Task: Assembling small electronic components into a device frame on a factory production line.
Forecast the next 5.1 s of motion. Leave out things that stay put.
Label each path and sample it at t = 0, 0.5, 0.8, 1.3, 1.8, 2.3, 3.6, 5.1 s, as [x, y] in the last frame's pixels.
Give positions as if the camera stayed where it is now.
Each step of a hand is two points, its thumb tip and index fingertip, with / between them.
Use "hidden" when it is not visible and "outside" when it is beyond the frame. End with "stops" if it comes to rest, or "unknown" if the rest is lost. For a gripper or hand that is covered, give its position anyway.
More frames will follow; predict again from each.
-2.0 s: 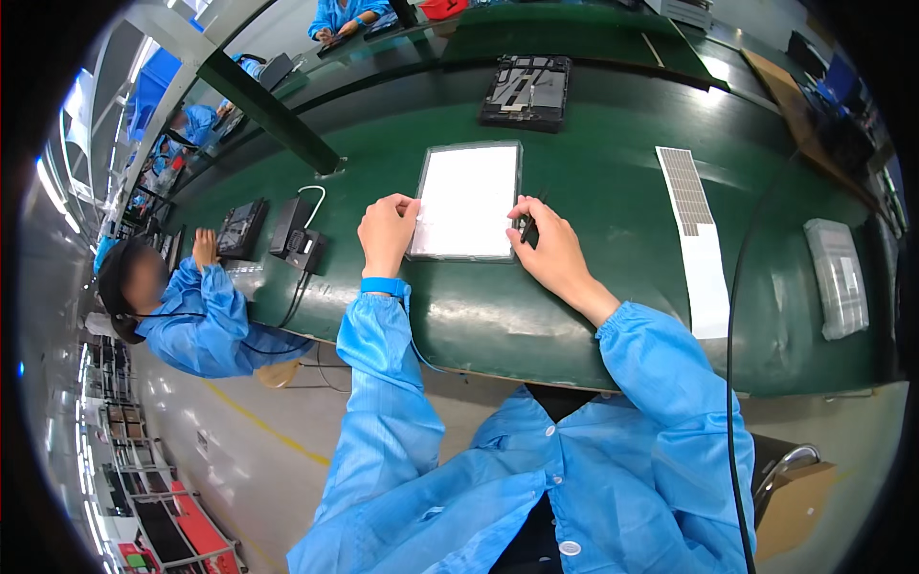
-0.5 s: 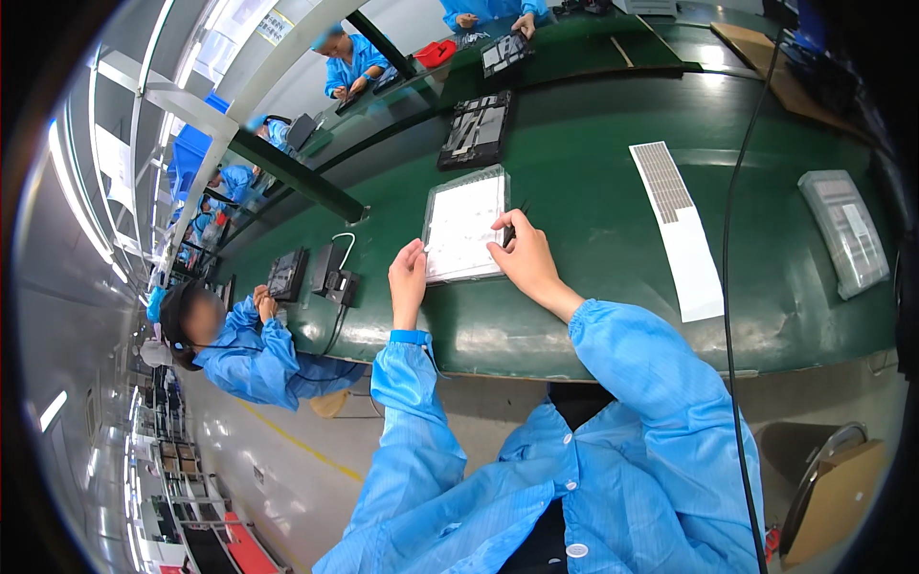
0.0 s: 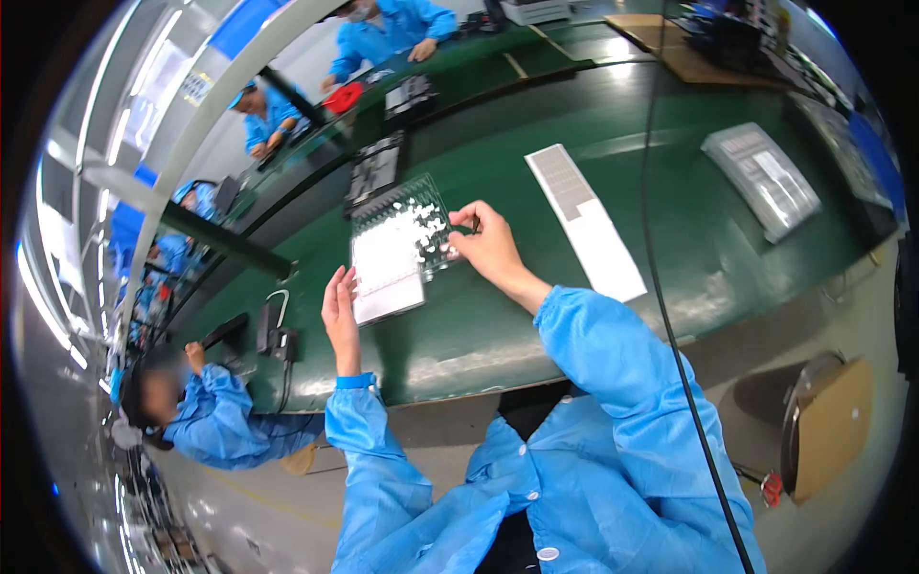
clear plastic tray with white scraps: [406, 230] [645, 194] [676, 199] stops
black tweezers: [475, 222] [725, 200] [756, 208] [656, 251] [445, 118] hidden [440, 99] [509, 148]
white paper sheet with brown back: [386, 270] [386, 270] [386, 270] [386, 270] [386, 270] [386, 270] [402, 253] [336, 247]
open black tablet frame: [409, 98] [409, 98] [409, 98] [409, 98] [409, 98] [404, 90] [428, 98] [515, 266]
left hand: [342, 282]/[343, 267] [410, 280]/[399, 259] [417, 279]/[401, 251] [424, 284]/[402, 253] [414, 292]/[403, 258] [432, 297]/[407, 256] [425, 267]/[381, 236] [312, 279]/[341, 246]
right hand: [451, 233]/[455, 221] [701, 201]/[705, 191] [740, 217]/[739, 206] [638, 243]/[628, 230] [436, 126]/[431, 118] [413, 113]/[402, 105] [456, 121]/[432, 108] [521, 171]/[485, 161]

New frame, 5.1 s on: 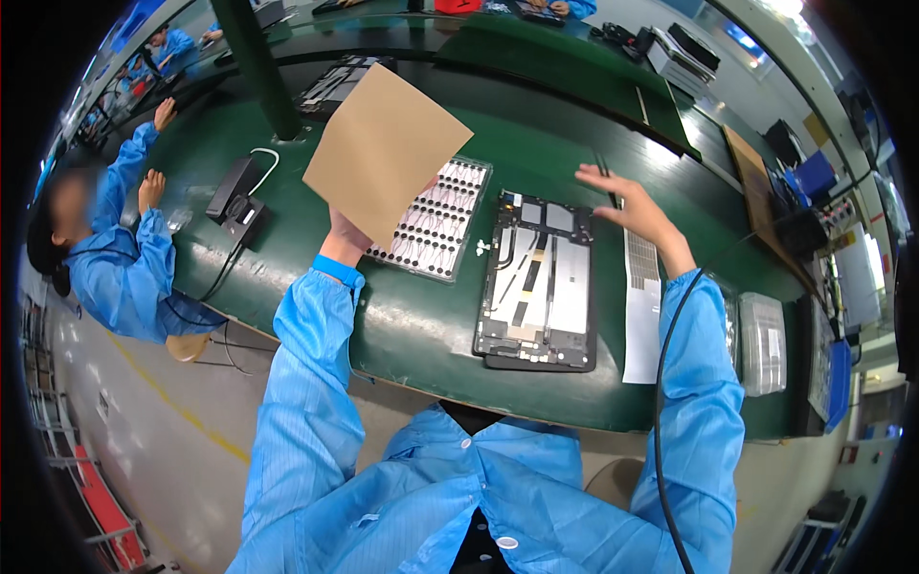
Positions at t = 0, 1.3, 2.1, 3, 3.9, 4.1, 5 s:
black tweezers: [607, 181] [720, 331] [689, 281] [687, 278] [571, 217] [569, 220] [683, 277]
white paper sheet with brown back: [385, 152] [713, 320] stops
open black tablet frame: [538, 281] [530, 284] [533, 285] [533, 285] [547, 311] stops
left hand: [338, 171]/[386, 152] [536, 253]/[544, 233] [607, 305]/[624, 299] [611, 303]/[631, 293] [505, 238]/[519, 215] [504, 242]/[519, 222] [579, 287]/[598, 280]
right hand: [599, 205]/[580, 174] [700, 335]/[715, 314] [673, 269]/[663, 270] [680, 271]/[670, 268] [556, 212]/[554, 218] [555, 214]/[553, 219] [675, 265]/[667, 264]

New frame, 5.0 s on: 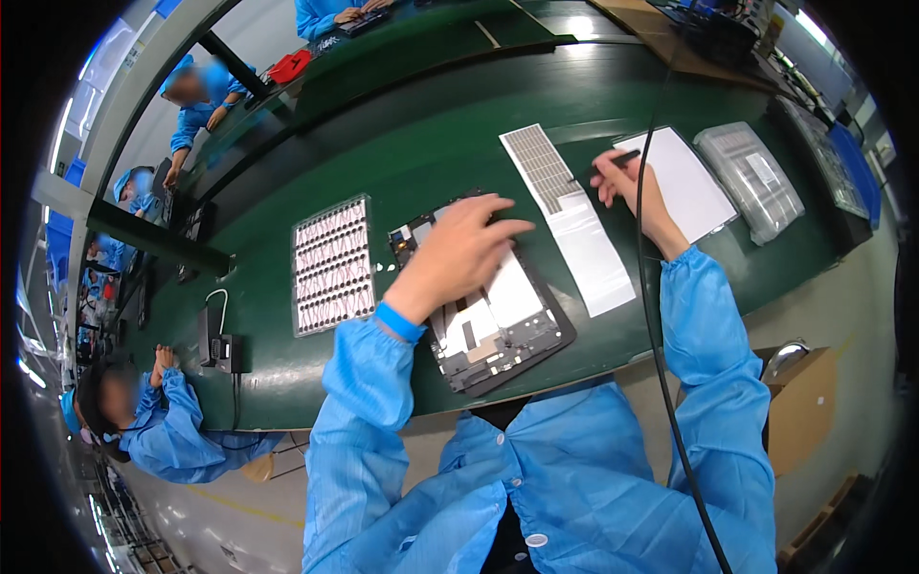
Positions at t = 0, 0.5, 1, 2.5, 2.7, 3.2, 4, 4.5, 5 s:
black tweezers: [612, 164] [593, 181] [597, 150] [519, 170] [517, 172] [381, 176] [368, 225] stops
small black component with thin wires: hidden hidden hidden hidden [365, 242] [369, 237] [347, 232] stops
left hand: [498, 247]/[513, 227] [551, 236]/[565, 227] [513, 222]/[519, 212] [359, 237]/[351, 233] [364, 241]/[357, 245] [366, 236]/[358, 235] [343, 224]/[345, 224] stops
right hand: [593, 158]/[588, 162] [585, 174]/[583, 178] [579, 143]/[572, 151] [498, 176]/[497, 168] [497, 177]/[496, 169] [359, 183]/[355, 183] [350, 236]/[348, 224] stops

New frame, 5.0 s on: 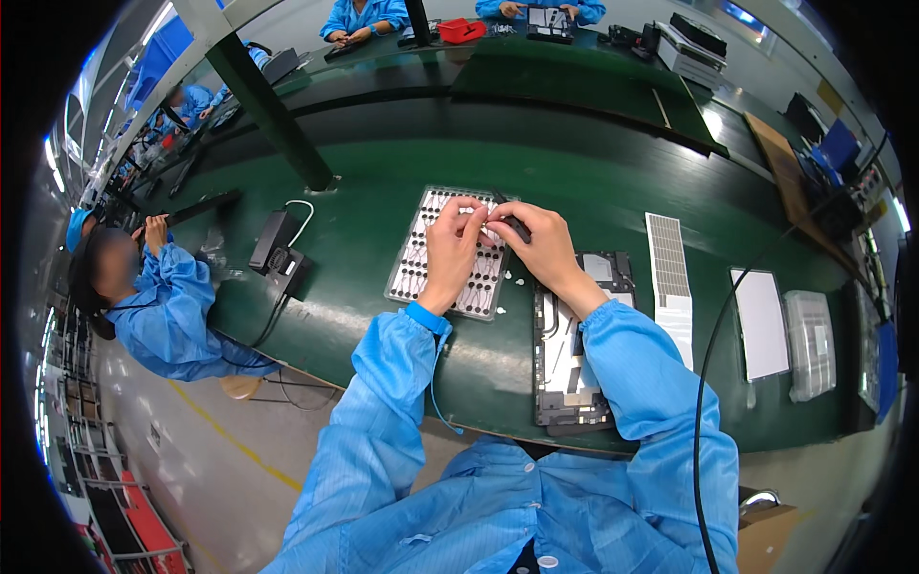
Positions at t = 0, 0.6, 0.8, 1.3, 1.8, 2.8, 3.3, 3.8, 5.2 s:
black tweezers: [514, 222] [509, 220] [509, 219] [514, 224] [509, 223] [644, 251] [635, 281] [625, 265] [588, 108]
open black tablet frame: [580, 342] [580, 342] [580, 342] [580, 342] [580, 342] [580, 342] [580, 342] [586, 346] [502, 117]
small black component with thin wires: [485, 218] [481, 217] [486, 218] [482, 221] [482, 224] [604, 254] [608, 277] [604, 279] hidden
left hand: [483, 209]/[481, 208] [474, 204]/[474, 204] [478, 206]/[479, 205] [475, 207]/[475, 205] [476, 209]/[476, 211] [594, 246]/[590, 239] [604, 281]/[601, 276] [605, 284]/[603, 279] [611, 351]/[623, 343]
right hand: [492, 225]/[494, 211] [490, 223]/[492, 211] [491, 221]/[493, 209] [488, 222]/[492, 213] [487, 225]/[491, 214] [619, 246]/[612, 242] [614, 277]/[616, 273] [602, 274]/[613, 261] [565, 112]/[584, 105]

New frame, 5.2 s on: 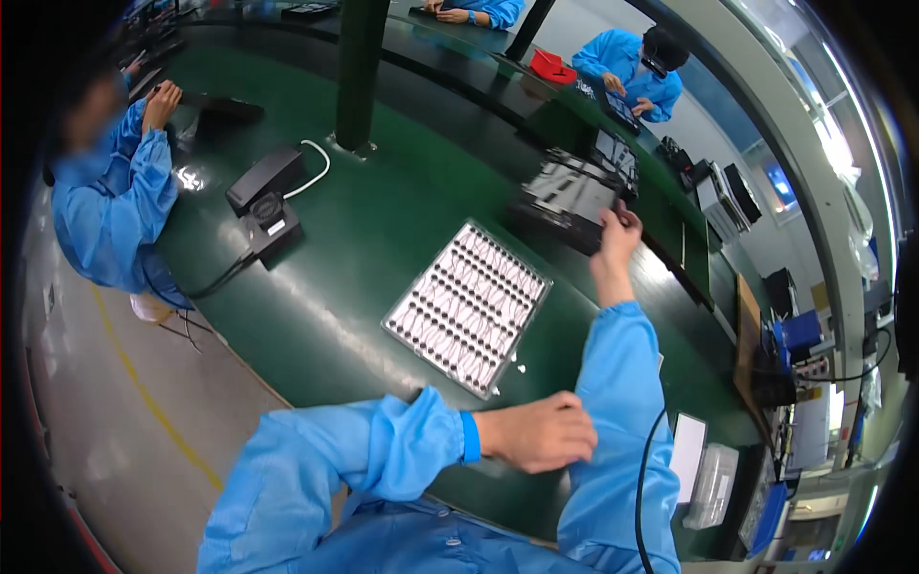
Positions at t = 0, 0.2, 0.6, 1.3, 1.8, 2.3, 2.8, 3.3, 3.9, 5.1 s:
black tweezers: [622, 214] hidden hidden hidden [709, 254] [673, 410] [644, 393] [640, 406] [642, 405] [602, 336]
open black tablet frame: [573, 198] [485, 160] stops
open black tablet frame: [616, 161] [616, 161] [601, 153] [600, 178] [637, 291] [555, 409] [552, 422] [552, 422] [552, 422] [547, 416]
left hand: [569, 456]/[585, 455] [556, 466]/[571, 461] [559, 490]/[564, 478] [559, 477]/[557, 472] [539, 350]/[568, 375] [538, 394]/[553, 331] [600, 422]/[613, 415] [600, 420]/[603, 419] [597, 418]/[605, 417] [547, 363]/[560, 331]
right hand: [600, 206]/[619, 208] [565, 177]/[578, 175] [581, 162]/[576, 148] [596, 216]/[591, 194] [711, 258]/[716, 249] [674, 392]/[667, 378] [652, 390]/[636, 382] [638, 402]/[631, 396] [640, 400]/[633, 398] [591, 327]/[583, 329]

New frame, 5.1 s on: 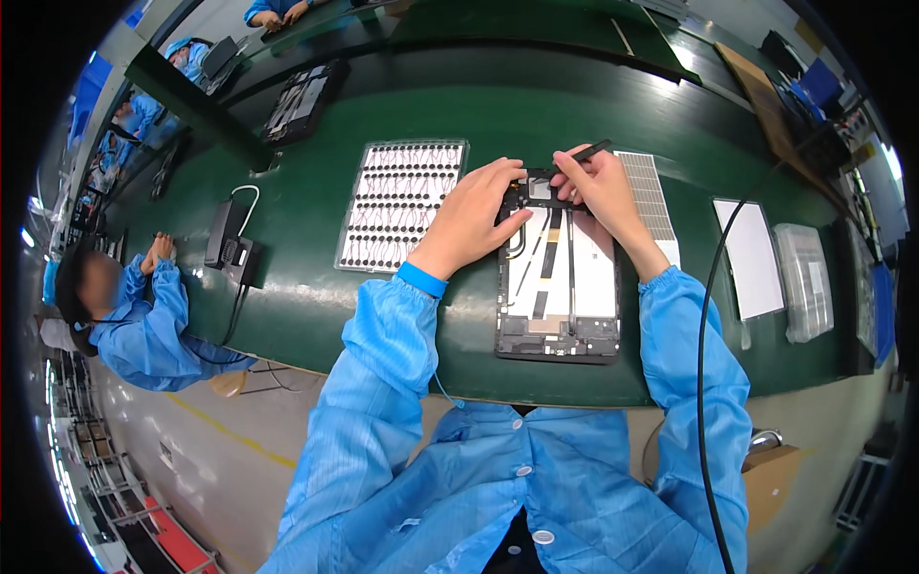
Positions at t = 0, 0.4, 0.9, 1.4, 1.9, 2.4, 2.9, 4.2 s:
black tweezers: [577, 158] [583, 154] [690, 225] [671, 229] [647, 169] [614, 170] [615, 171] [639, 168]
left hand: [526, 212]/[520, 175] [526, 211]/[531, 197] [622, 269]/[639, 260] [625, 273]/[641, 265] [613, 255]/[621, 246] [563, 203]/[567, 192] [566, 205]/[573, 195] [522, 190]/[527, 174]
right hand: [556, 155]/[556, 163] [565, 152]/[564, 154] [682, 219]/[671, 222] [660, 226]/[656, 228] [638, 161]/[627, 167] [603, 161]/[600, 174] [605, 160]/[601, 172] [622, 161]/[619, 158]

